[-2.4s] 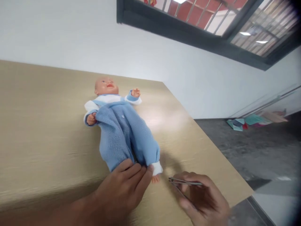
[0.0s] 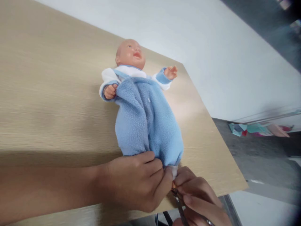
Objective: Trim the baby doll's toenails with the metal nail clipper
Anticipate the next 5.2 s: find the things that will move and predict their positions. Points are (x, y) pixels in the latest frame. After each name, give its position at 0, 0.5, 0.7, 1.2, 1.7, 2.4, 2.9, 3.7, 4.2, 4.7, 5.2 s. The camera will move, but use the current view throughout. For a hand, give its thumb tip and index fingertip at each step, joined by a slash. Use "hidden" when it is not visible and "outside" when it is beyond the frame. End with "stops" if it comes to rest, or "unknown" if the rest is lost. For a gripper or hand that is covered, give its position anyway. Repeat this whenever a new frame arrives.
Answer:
metal nail clipper: (182, 209) (179, 213) (182, 214) (186, 211) (187, 210) (189, 209) (202, 220) (172, 201) (165, 198) (165, 199) (166, 206)
left hand: (163, 182)/(169, 172) (163, 183)/(170, 170) (165, 183)/(171, 171) (164, 184)/(170, 172) (164, 184)/(171, 172) (164, 185)/(172, 171) (164, 179)/(170, 168) (164, 176)/(169, 168) (159, 173)/(167, 168) (160, 173)/(171, 168) (159, 174)/(169, 165)
right hand: outside/(186, 206) (166, 218)/(172, 195) (169, 221)/(169, 195) (180, 217)/(174, 196) (175, 212)/(174, 192) (179, 222)/(175, 193) outside/(189, 203) (164, 205)/(166, 200) (159, 192)/(154, 193) (167, 197)/(156, 198) (158, 209)/(161, 198)

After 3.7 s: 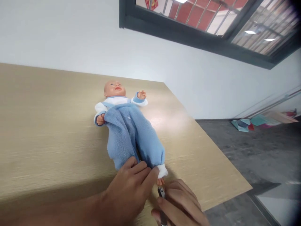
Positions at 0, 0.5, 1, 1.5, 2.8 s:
metal nail clipper: (162, 202) (158, 203) (158, 203) (159, 209) (157, 183)
left hand: (154, 181)/(159, 174) (151, 180)/(158, 174) (151, 179)/(160, 172) (151, 181)/(159, 170) (152, 181)/(154, 167)
right hand: (156, 207)/(157, 202) (153, 199)/(147, 199) (160, 201)/(149, 204) (153, 215)/(153, 201) (150, 182)/(156, 187)

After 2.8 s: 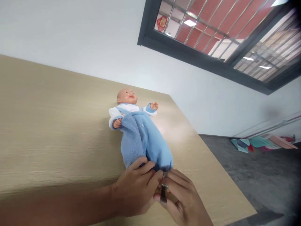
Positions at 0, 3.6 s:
baby doll in blue overalls: (139, 132) (154, 145)
left hand: (158, 191)/(160, 177) (135, 123)/(139, 119)

